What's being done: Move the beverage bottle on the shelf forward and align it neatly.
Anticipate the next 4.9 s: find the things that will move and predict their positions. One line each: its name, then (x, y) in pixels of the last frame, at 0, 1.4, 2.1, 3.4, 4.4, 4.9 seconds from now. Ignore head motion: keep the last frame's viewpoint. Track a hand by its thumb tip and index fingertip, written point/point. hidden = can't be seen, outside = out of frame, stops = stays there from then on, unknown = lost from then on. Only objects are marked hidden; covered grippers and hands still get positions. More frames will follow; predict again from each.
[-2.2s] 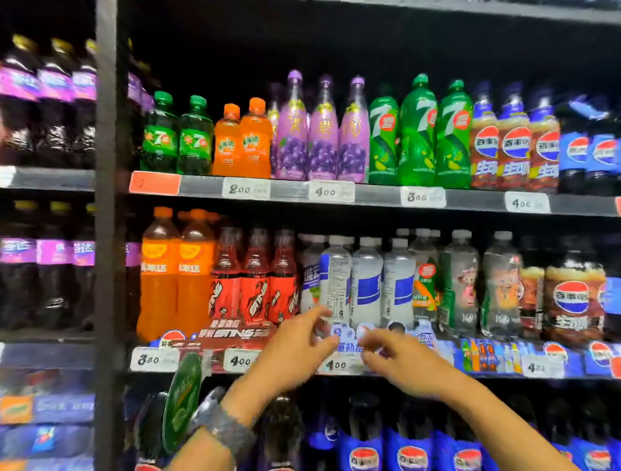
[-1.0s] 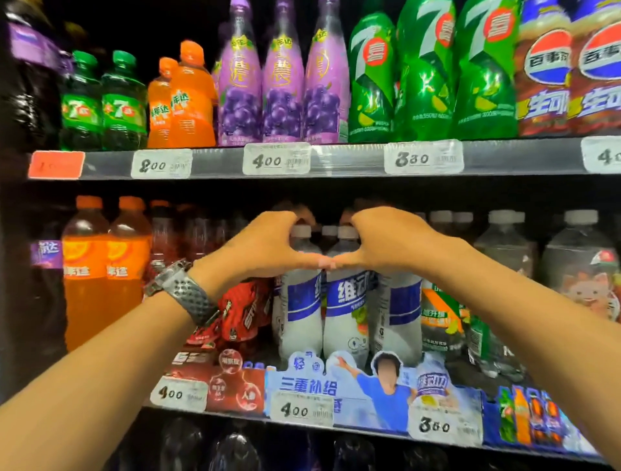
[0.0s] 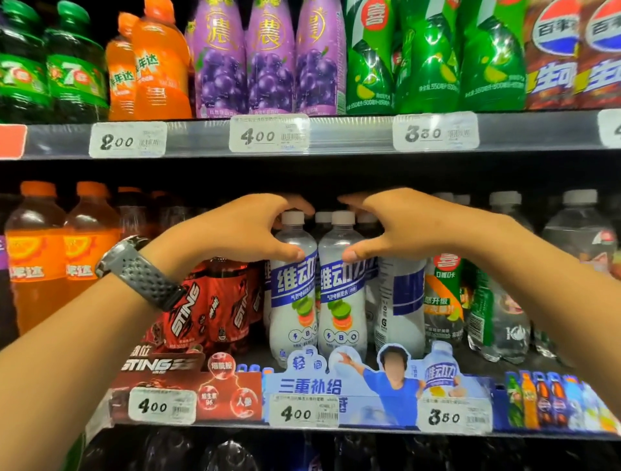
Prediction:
white vitamin drink bottle with blue label: (293, 289) (280, 280) stops
white vitamin drink bottle with blue label: (343, 289) (330, 289) (335, 290) stops
white vitamin drink bottle with blue label: (401, 291) (379, 289) (381, 296) stops
clear 7Up bottle with green-orange label: (443, 286) (443, 286) (443, 286) (445, 279) (443, 281) (459, 282)
left hand: (305, 253)/(316, 210) (353, 246)/(324, 231) (341, 217)/(364, 175) (459, 209)/(437, 184) (452, 197)/(443, 190) (467, 194)/(456, 188)
right hand: (341, 256)/(340, 200) (360, 257)/(372, 211) (372, 213)/(342, 187) (521, 211)/(549, 226) (484, 206)/(492, 207) (510, 202)/(516, 208)

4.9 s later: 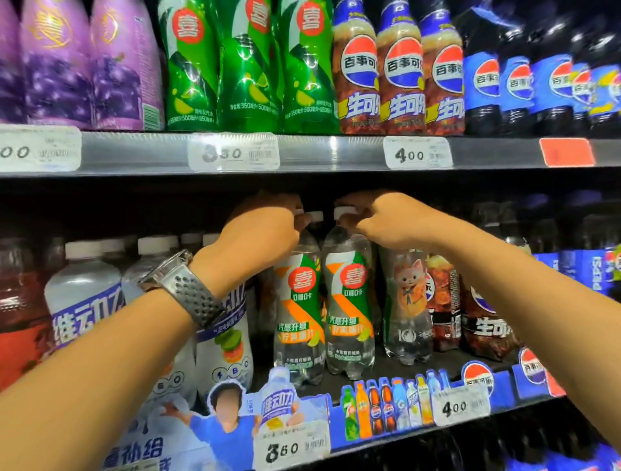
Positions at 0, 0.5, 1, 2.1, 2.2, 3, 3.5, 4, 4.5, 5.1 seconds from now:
clear 7Up bottle with green-orange label: (300, 301) (315, 302) (329, 298) (329, 298) (329, 298) (329, 298) (329, 298) (329, 298) (329, 298) hidden
clear 7Up bottle with green-orange label: (348, 294) (358, 292) (366, 294) (393, 291) (393, 291) (393, 291) (393, 291) (393, 291) (393, 291) hidden
Pepsi bottle with brown cola label: (443, 291) (443, 291) (443, 291) (443, 291) (443, 291) (433, 285) (455, 281) (462, 288) stops
Pepsi bottle with brown cola label: (488, 291) (488, 291) (488, 291) (488, 291) (488, 291) (478, 281) (473, 281) (478, 287) stops
Pepsi bottle with brown cola label: (522, 276) (522, 276) (522, 276) (522, 276) (522, 276) (522, 276) (522, 276) (508, 276) (510, 275) (518, 284)
left hand: (307, 211)/(302, 206) (326, 214)/(312, 200) (364, 212)/(360, 212) (419, 219)/(406, 202) (431, 210)/(418, 197) (440, 197)/(410, 185) (483, 208)/(456, 191) (520, 255)/(482, 179) (526, 236)/(507, 190) (571, 216)/(554, 196)
right hand: (342, 218)/(355, 222) (374, 209)/(369, 221) (388, 212)/(378, 210) (476, 201)/(455, 183) (480, 205)/(459, 189) (464, 201)/(467, 205) (467, 201)/(454, 189) (497, 200)/(481, 184) (511, 188)/(497, 175) (579, 201)/(565, 188)

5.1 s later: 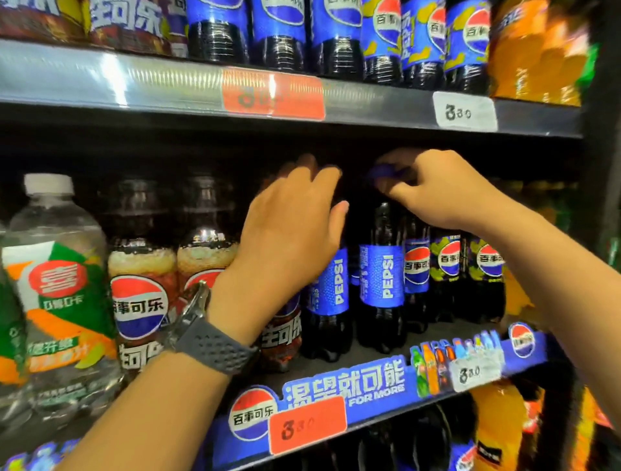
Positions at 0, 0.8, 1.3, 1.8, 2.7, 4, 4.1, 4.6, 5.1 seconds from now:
left hand: (342, 201)/(331, 172) (355, 191)/(353, 172) (354, 195)/(352, 177) (373, 176)/(373, 150) (418, 194)/(406, 172) (458, 171)/(440, 163) (459, 173)/(439, 164) (527, 323)/(521, 323) (457, 452)/(423, 384)
right hand: (377, 181)/(370, 163) (350, 178)/(358, 175) (353, 175)/(356, 170) (393, 157)/(381, 142) (402, 171)/(389, 167) (501, 186)/(499, 183) (504, 186)/(492, 180) (552, 322)/(525, 316) (476, 408)/(486, 407)

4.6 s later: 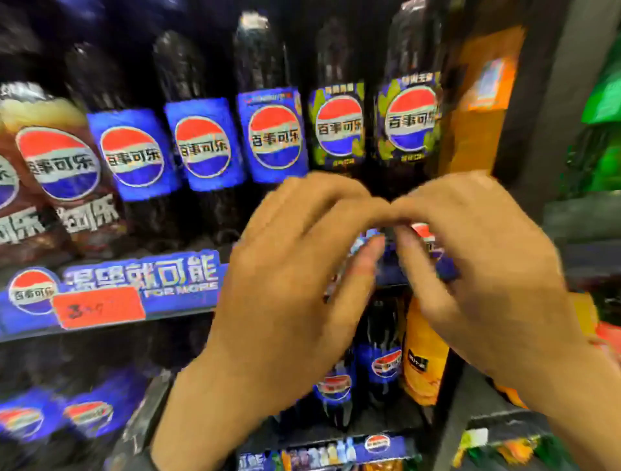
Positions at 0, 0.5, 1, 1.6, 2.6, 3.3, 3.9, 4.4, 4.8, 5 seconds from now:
left hand: (365, 219)/(374, 220) (338, 357)/(316, 289) (341, 353)/(326, 278) (339, 351)/(322, 289) outside/(82, 456) outside outside outside outside outside
right hand: (407, 217)/(388, 210) (385, 320)/(397, 321) (366, 305)/(387, 323) (366, 313)/(394, 323) (121, 469)/(123, 457) outside outside outside outside outside

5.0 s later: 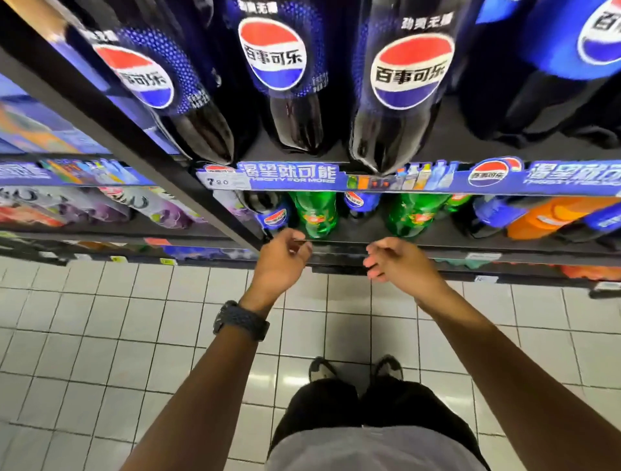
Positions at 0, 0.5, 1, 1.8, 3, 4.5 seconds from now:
large Pepsi bottle with blue label: (273, 216) (273, 216) (269, 208) (270, 203) (271, 203) (273, 207)
large green 7Up bottle: (315, 212) (315, 212) (317, 197) (317, 199) (316, 199) (316, 204)
left hand: (307, 244)/(306, 240) (285, 230)/(261, 216) (295, 220)/(258, 217) (294, 219)/(250, 208) (294, 218)/(255, 211) (358, 227)/(352, 208)
right hand: (371, 250)/(365, 253) (317, 226)/(340, 195) (310, 232)/(338, 198) (306, 233)/(340, 205) (302, 226)/(338, 202) (367, 215)/(386, 195)

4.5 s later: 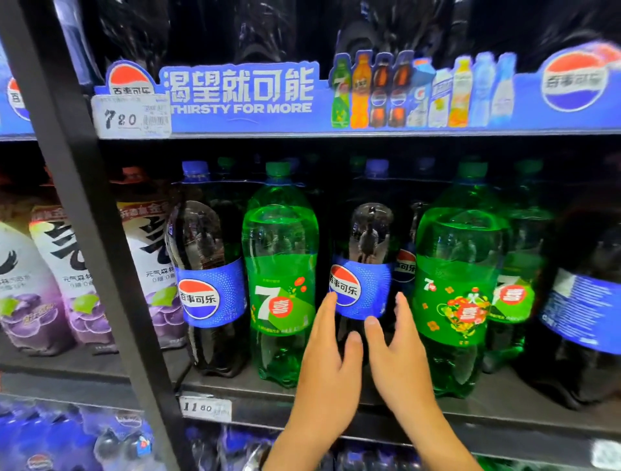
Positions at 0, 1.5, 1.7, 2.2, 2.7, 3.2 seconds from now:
large green 7Up bottle: (456, 284) (456, 284) (456, 284) (456, 284) (446, 281) (435, 275)
left hand: (352, 334)/(340, 290) (379, 393)/(344, 336) (377, 400)/(340, 344) (409, 404)/(396, 361) (449, 409)/(471, 351) (439, 381)/(435, 342)
right hand: (368, 319)/(395, 290) (377, 352)/(401, 315) (367, 379)/(397, 334) (455, 375)/(462, 362) (448, 378)/(484, 330) (447, 387)/(477, 346)

